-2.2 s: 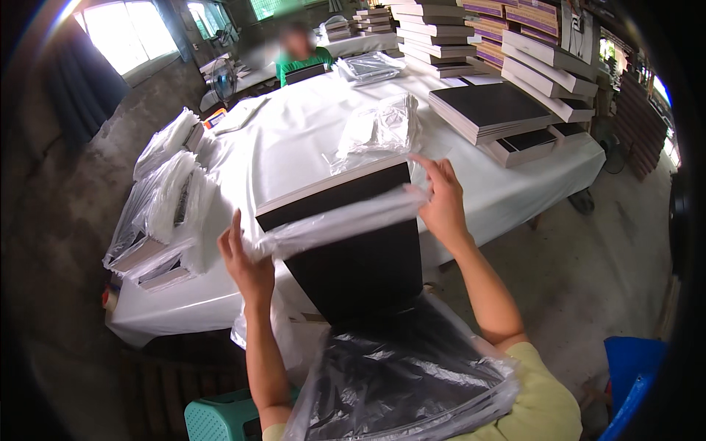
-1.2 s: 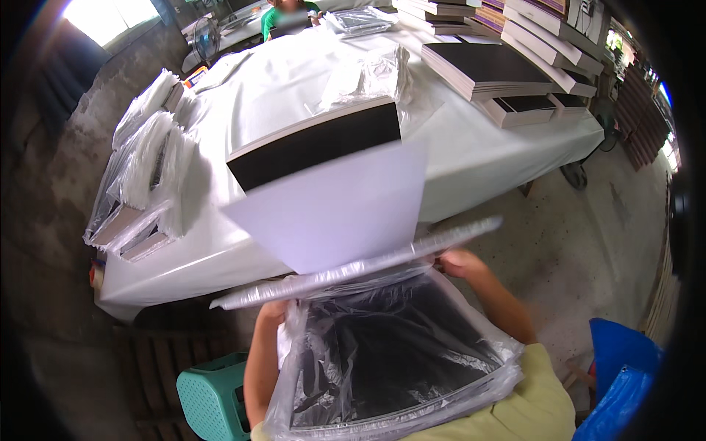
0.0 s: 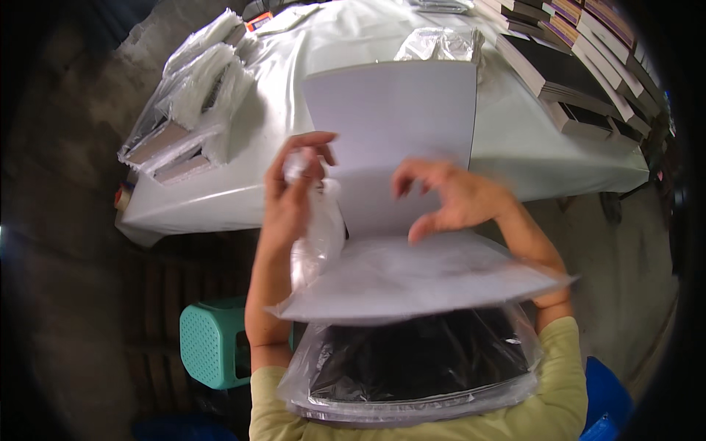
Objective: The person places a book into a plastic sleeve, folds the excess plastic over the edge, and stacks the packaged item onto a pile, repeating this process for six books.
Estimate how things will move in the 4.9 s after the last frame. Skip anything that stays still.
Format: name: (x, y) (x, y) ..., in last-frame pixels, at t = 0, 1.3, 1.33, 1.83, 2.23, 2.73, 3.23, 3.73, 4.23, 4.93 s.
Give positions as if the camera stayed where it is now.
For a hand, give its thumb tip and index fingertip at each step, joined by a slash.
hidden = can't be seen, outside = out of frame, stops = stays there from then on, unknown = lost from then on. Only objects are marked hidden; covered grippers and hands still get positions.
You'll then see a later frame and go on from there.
bunch of clear plastic sleeves: (316, 226) (334, 200) (336, 202) (338, 200) (337, 211) (233, 214) (348, 180) (346, 175) (291, 250) (270, 232)
clear plastic sleeve: hidden hidden hidden (362, 151) (368, 161) (369, 175) (399, 182) (394, 185) (418, 193) (402, 221)
left hand: (322, 159)/(334, 150) (362, 177)/(349, 140) (374, 187)/(361, 150) (363, 173)/(359, 161) (348, 171)/(342, 171) (333, 172)/(294, 125) (394, 169)/(378, 145) (376, 163)/(371, 171) (320, 227)/(316, 231) (277, 264)/(302, 223)
right hand: (429, 251)/(406, 209) (354, 165)/(358, 154) (359, 158)/(363, 154) (367, 137)/(376, 140) (373, 149)/(358, 117) (413, 131)/(417, 132) (406, 142)/(401, 136) (415, 135)/(417, 166) (521, 85)/(510, 105) (487, 172)/(459, 163)

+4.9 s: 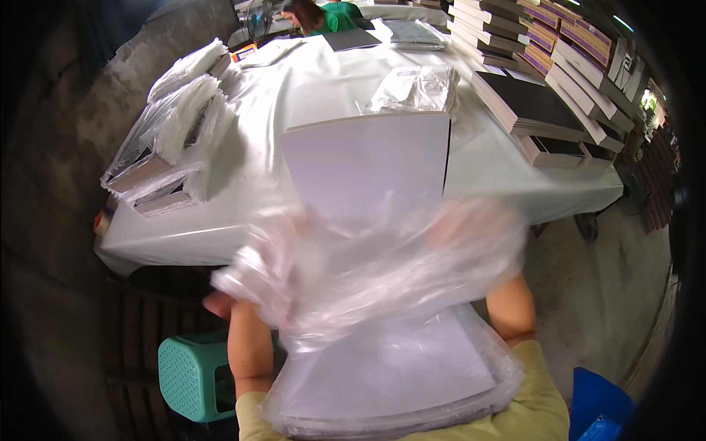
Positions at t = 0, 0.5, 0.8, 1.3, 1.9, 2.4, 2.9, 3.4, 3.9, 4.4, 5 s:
bunch of clear plastic sleeves: (254, 281) (274, 290) (272, 306) (265, 246) (277, 313) (297, 290) (311, 267) (322, 256) (290, 256) (296, 254) (297, 289)
thin black and white book: (367, 176) (367, 176) (367, 176) (369, 197) (376, 291) (393, 342) stops
clear plastic sleeve: (381, 270) (345, 251) (363, 240) (353, 151) (394, 273) (401, 347) (393, 347) stops
clear plastic sleeve: hidden hidden hidden hidden hidden hidden hidden (354, 245) (366, 233) (369, 250) (408, 233)
left hand: (260, 311)/(286, 274) (222, 248)/(260, 195) (242, 278)/(267, 213) (267, 160)/(265, 128) (313, 280)/(315, 265) (308, 272)/(307, 265) (283, 240)/(314, 185) (345, 230)/(332, 211) (259, 219)/(266, 221) (383, 222)/(376, 199) (320, 327)/(322, 308)
right hand: (461, 220)/(435, 213) (420, 253)/(406, 239) (466, 202)/(461, 212) (449, 129)/(448, 115) (499, 244)/(481, 215) (439, 263)/(443, 259) (309, 247)/(313, 215) (342, 228)/(345, 172) (392, 173)/(388, 148) (386, 185)/(390, 205) (490, 123)/(488, 147)

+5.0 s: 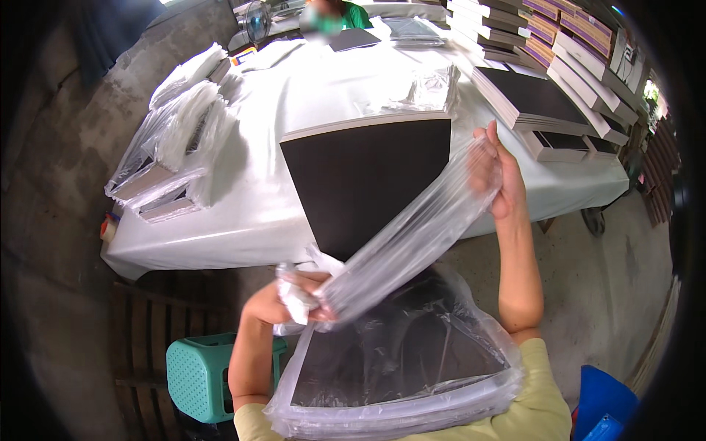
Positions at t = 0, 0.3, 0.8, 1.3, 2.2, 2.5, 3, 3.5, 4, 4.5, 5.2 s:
bunch of clear plastic sleeves: (298, 292) (292, 298) (326, 290) (296, 290) (272, 306) (291, 326) (314, 279) (307, 281) (259, 338) (278, 311) (295, 327)
thin black and white book: (370, 182) (370, 182) (370, 182) (370, 182) (381, 268) (391, 284) (398, 331) (393, 345) (391, 337) (394, 326) (394, 352)
clear plastic sleeve: (408, 237) (339, 243) (471, 288) (399, 241) (380, 275) (398, 287) (403, 339) (398, 349) (396, 343) (400, 323) (398, 357)
stack of plastic-sleeved books: (395, 417) (395, 417) (395, 417) (395, 417) (395, 417) (395, 417) (395, 417) (395, 417) (392, 414) (390, 391) (397, 434)
left hand: (320, 330)/(323, 311) (224, 252)/(247, 213) (316, 337)/(353, 294) (301, 294)/(323, 233) (257, 288)/(268, 279) (328, 278)/(331, 268) (334, 285)/(329, 276) (323, 279)/(318, 269) (292, 351)/(280, 324) (318, 343)/(308, 334) (333, 321)/(337, 313)
right hand: (492, 122)/(490, 147) (481, 257)/(423, 255) (515, 223)/(438, 189) (483, 236)/(461, 184) (497, 231)/(499, 222) (473, 260)/(462, 242) (441, 276)/(445, 261) (442, 271)/(449, 244) (502, 342)/(490, 318) (518, 301)/(507, 296) (447, 310)/(441, 300)

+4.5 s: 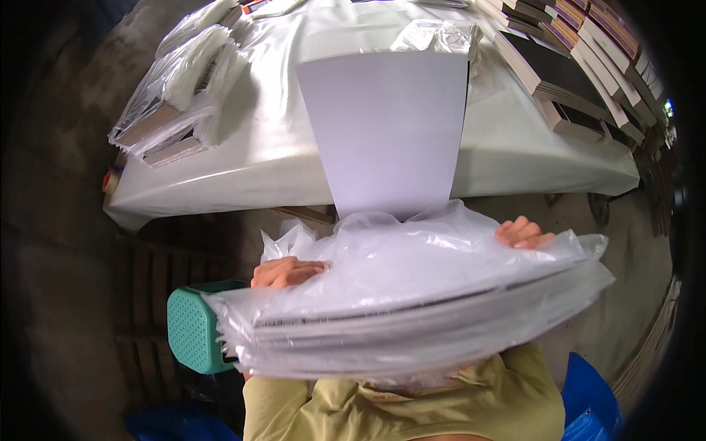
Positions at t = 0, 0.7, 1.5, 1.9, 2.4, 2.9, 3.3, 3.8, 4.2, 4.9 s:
bunch of clear plastic sleeves: (287, 245) (299, 270) (346, 207) (343, 195) (293, 187) (340, 180) (286, 228) (237, 232) (245, 200) (301, 165)
thin black and white book: (408, 265) (399, 302) (411, 279) stops
clear plastic sleeve: (413, 265) (402, 307) (412, 286) stops
clear plastic sleeve: hidden hidden hidden (393, 155) (378, 167) (389, 188) (398, 189) (334, 204) (367, 182) (392, 95)
stack of plastic-sleeved books: (408, 331) (398, 389) (402, 371) stops
left hand: (326, 282)/(317, 271) (338, 265)/(343, 256) (353, 167)/(339, 117) (374, 161)/(371, 153) (308, 147)/(293, 124) (374, 162)/(373, 142) (276, 248)/(301, 227) (232, 222)/(289, 178) (239, 199)/(271, 151) (299, 106)/(306, 73)
right hand: (532, 256)/(521, 250) (454, 263)/(449, 251) (360, 179)/(370, 162) (382, 163)/(396, 131) (424, 134)/(423, 133) (419, 136)/(417, 158) (516, 105)/(489, 116) (495, 243)/(455, 227) (488, 196)/(445, 141) (486, 105)/(478, 68)

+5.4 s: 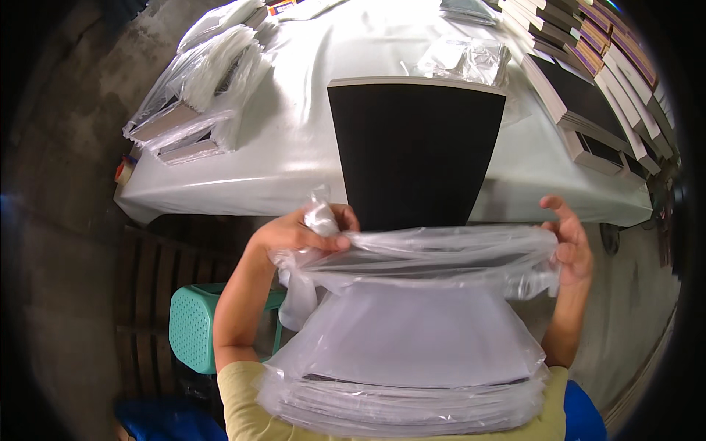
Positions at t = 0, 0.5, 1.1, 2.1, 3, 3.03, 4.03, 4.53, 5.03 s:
bunch of clear plastic sleeves: (303, 270) (326, 241) (358, 214) (331, 205) (324, 243) (321, 247) (328, 210) (317, 206) (293, 230)
thin black and white book: (419, 270) (411, 324) (425, 321) stops
thin black and white book: (414, 154) (414, 154) (414, 154) (414, 154) (414, 154) (414, 154) (414, 154) (413, 177) (428, 197)
clear plastic sleeve: (430, 256) (417, 331) (424, 324) stops
clear plastic sleeve: hidden hidden hidden (412, 213) (378, 199) (414, 202) (419, 152) (420, 179) (440, 232)
left hand: (350, 247)/(349, 238) (339, 242)/(338, 237) (380, 202)/(377, 139) (426, 187)/(416, 156) (254, 206)/(301, 158) (287, 219)/(326, 181) (328, 162)/(326, 131) (315, 158)/(311, 116) (315, 206)/(318, 193)
right hand: (551, 249)/(543, 201) (469, 241)/(472, 237) (385, 183)/(388, 176) (418, 155)/(425, 167) (566, 220)/(492, 162) (576, 217)/(513, 151) (499, 163)/(509, 122) (517, 165)/(532, 140) (544, 207)/(558, 204)

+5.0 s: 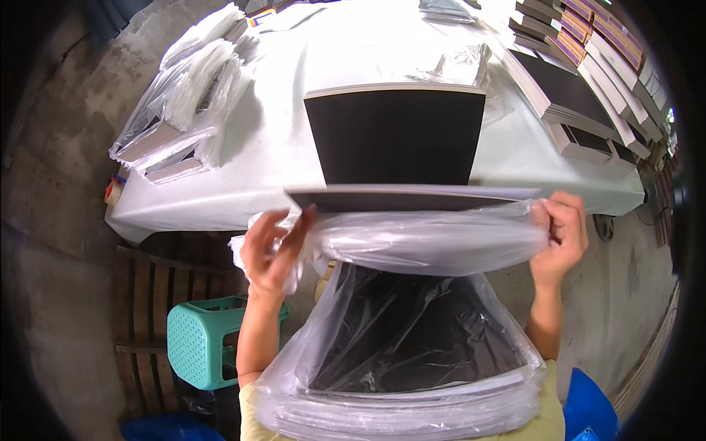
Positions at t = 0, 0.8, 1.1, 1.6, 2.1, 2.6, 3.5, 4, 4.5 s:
bunch of clear plastic sleeves: (276, 248) (321, 243) (320, 242) (344, 246) (355, 222) (321, 211) (348, 210) (338, 206) (283, 263)
thin black and white book: (410, 205) (413, 280) (400, 320) (406, 326) stops
clear plastic sleeve: (425, 240) (418, 283) (405, 326) (409, 332) stops
clear plastic sleeve: hidden hidden hidden hidden (393, 195) (380, 223) (388, 205) (384, 217) (427, 223)
left hand: (297, 222)/(298, 210) (340, 255)/(341, 246) (333, 243)/(331, 238) (326, 213)/(345, 146) (381, 207)/(379, 192) (353, 194)/(339, 201) (384, 196)/(373, 184) (368, 182)/(366, 185) (277, 262)/(307, 252)
right hand: (532, 207)/(545, 202) (479, 253)/(474, 239) (454, 241)/(457, 237) (358, 224)/(367, 204) (391, 189)/(389, 187) (412, 165)/(415, 172) (406, 178)/(407, 140) (409, 192)/(394, 173) (534, 126)/(515, 96)

